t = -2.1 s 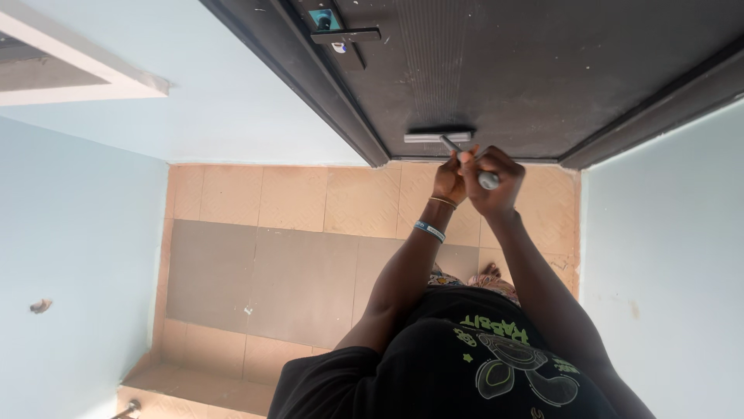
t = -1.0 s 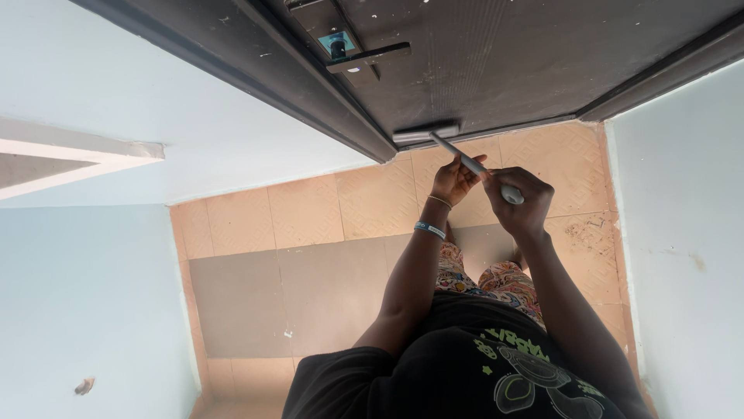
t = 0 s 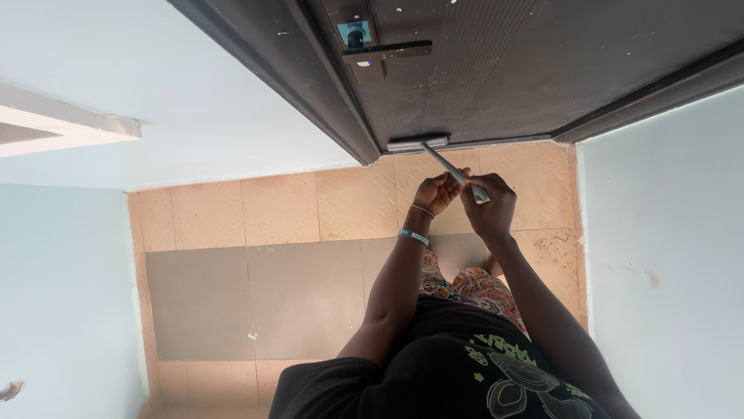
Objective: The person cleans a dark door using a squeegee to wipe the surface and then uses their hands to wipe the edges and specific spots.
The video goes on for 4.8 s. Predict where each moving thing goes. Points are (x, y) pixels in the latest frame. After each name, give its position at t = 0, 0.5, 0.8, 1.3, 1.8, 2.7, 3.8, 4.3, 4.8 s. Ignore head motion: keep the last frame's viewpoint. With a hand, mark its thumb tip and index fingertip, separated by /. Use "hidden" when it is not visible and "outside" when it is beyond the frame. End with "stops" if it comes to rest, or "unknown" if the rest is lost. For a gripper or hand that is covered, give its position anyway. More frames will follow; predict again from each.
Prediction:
grey long-handled broom: (428, 148) (416, 160) (416, 166) (419, 172) (419, 173) (414, 173) (459, 150) (454, 164) (474, 196)
left hand: (443, 170)/(460, 169) (433, 175)/(449, 169) (428, 184)/(444, 177) (430, 188)/(449, 182) (432, 196)/(452, 190) (424, 199)/(437, 192) (446, 184)/(466, 181) (452, 192)/(470, 187) (464, 208)/(487, 208)
right hand: (465, 186)/(467, 178) (445, 189)/(446, 183) (442, 198)/(443, 191) (440, 198)/(442, 192) (440, 204)/(442, 199) (438, 193)/(440, 190) (443, 193)/(447, 187) (464, 224)/(467, 217) (500, 262)/(502, 257)

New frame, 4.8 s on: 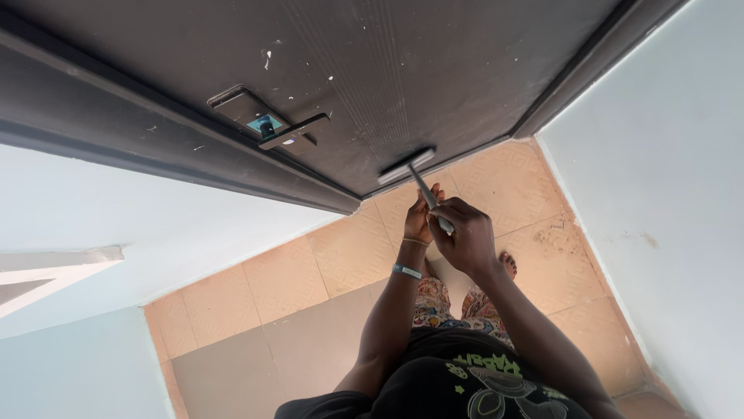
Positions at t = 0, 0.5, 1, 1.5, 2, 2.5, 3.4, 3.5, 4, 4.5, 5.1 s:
grey long-handled broom: (413, 171) (433, 180) (410, 194) (424, 207) (416, 217) (421, 222) (405, 212) (410, 209) (397, 206) (406, 203) (444, 197)
left hand: (417, 189)/(437, 185) (429, 193)/(444, 187) (412, 192)/(429, 185) (427, 200)/(449, 193) (419, 205)/(431, 202) (427, 209)/(433, 206) (406, 198)/(416, 189) (404, 194)/(422, 187) (393, 190)/(406, 176) (410, 189)/(422, 173) (438, 176)/(456, 179)
right hand: (431, 219)/(432, 214) (436, 260)/(442, 260) (438, 247)/(443, 249) (437, 274)/(443, 275) (463, 278)/(471, 284) (470, 300)/(485, 306) (451, 312)/(473, 316) (459, 324)/(480, 329) (465, 315)/(483, 321) (510, 303)/(524, 310) (526, 319)/(543, 319)

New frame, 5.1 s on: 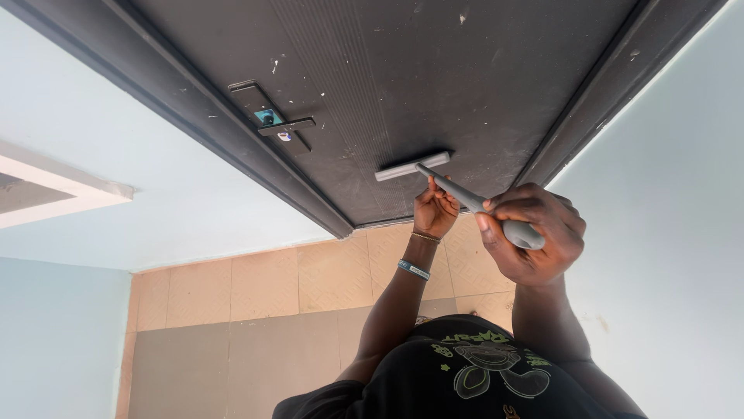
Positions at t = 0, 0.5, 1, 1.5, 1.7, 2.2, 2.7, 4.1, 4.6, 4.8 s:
grey long-handled broom: (428, 172) (407, 164) (386, 165) (407, 147) (426, 144) (453, 117) (445, 119) (404, 138) (401, 150) (403, 144)
left hand: (427, 178)/(443, 178) (422, 173)/(436, 184) (392, 162)/(415, 169) (400, 150)/(400, 135) (422, 144)/(423, 132) (449, 116)/(451, 98) (441, 119)/(444, 102) (398, 134)/(400, 120) (389, 145)/(390, 130) (398, 140)/(396, 125)
right hand: (488, 215)/(503, 217) (590, 224)/(600, 228) (405, 166)/(415, 156) (474, 144)/(488, 139) (428, 158)/(437, 151) (498, 126)/(489, 134) (487, 131)/(480, 136) (441, 148)/(436, 151) (425, 171)/(421, 162) (433, 177)/(430, 166)

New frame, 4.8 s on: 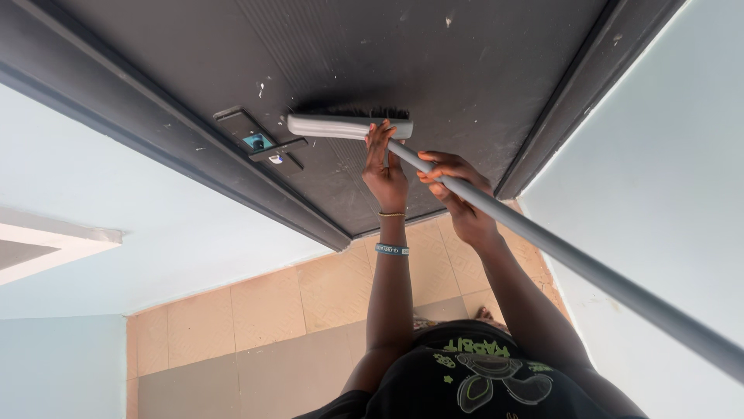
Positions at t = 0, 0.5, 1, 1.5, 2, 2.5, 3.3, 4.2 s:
grey long-handled broom: (401, 150) (427, 149) (427, 160) (425, 154) (433, 155) (434, 153) (436, 142) (438, 146)
left hand: (396, 144)/(394, 129) (422, 141)/(420, 126) (424, 149)/(419, 137) (422, 145)/(418, 133) (431, 143)/(428, 131) (422, 147)/(427, 133) (422, 139)/(429, 124) (425, 142)/(431, 127)
right hand: (434, 187)/(430, 175) (445, 181)/(447, 174) (442, 186)/(445, 180) (445, 178)/(445, 173) (455, 182)/(457, 176) (457, 171)/(464, 164) (467, 160)/(470, 155) (457, 164)/(461, 159)

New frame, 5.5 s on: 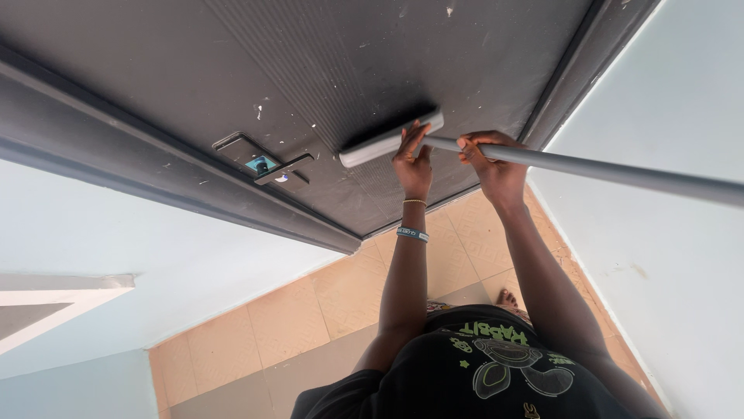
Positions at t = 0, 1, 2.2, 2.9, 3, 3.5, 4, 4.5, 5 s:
grey long-handled broom: (436, 142) (439, 146) (445, 145) (442, 148) (444, 146) (445, 150) (458, 161) (459, 176) (458, 175)
left hand: (430, 141)/(430, 124) (432, 146)/(428, 130) (436, 146)/(432, 131) (436, 147)/(430, 132) (434, 146)/(429, 130) (436, 148)/(432, 134) (448, 159)/(442, 145) (449, 173)/(441, 160) (451, 173)/(444, 160)
right hand: (462, 141)/(464, 140) (457, 157)/(461, 145) (476, 157)/(480, 147) (466, 161)/(471, 151) (468, 165)/(473, 154) (470, 167)/(474, 158) (484, 175)/(489, 167) (485, 183)/(488, 174) (484, 189)/(488, 180)

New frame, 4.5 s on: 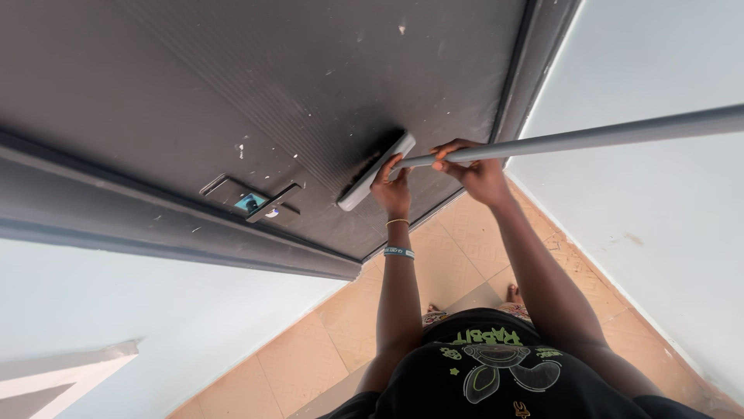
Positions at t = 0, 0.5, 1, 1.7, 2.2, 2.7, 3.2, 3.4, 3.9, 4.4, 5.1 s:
grey long-handled broom: (416, 161) (414, 160) (442, 108) (493, 74) (501, 69) (525, 67) (552, 57) (563, 46) (566, 41) (563, 26) (562, 33)
left hand: (410, 161)/(401, 149) (411, 160)/(402, 148) (438, 115)/(430, 101) (483, 85)/(476, 71) (491, 80)/(485, 67) (508, 75)/(506, 59) (536, 65)/(531, 53) (542, 58)/(536, 46) (544, 58)/(535, 45) (550, 45)/(543, 31) (540, 50)/(531, 40)
right hand: (436, 162)/(438, 154) (436, 167)/(438, 159) (475, 110)/(478, 103) (527, 72)/(531, 65) (531, 69)/(535, 61) (565, 63)/(571, 55) (594, 47)/(600, 39) (613, 36)/(620, 29) (623, 23)/(633, 21) (608, 7)/(615, 6) (605, 13)/(602, 9)

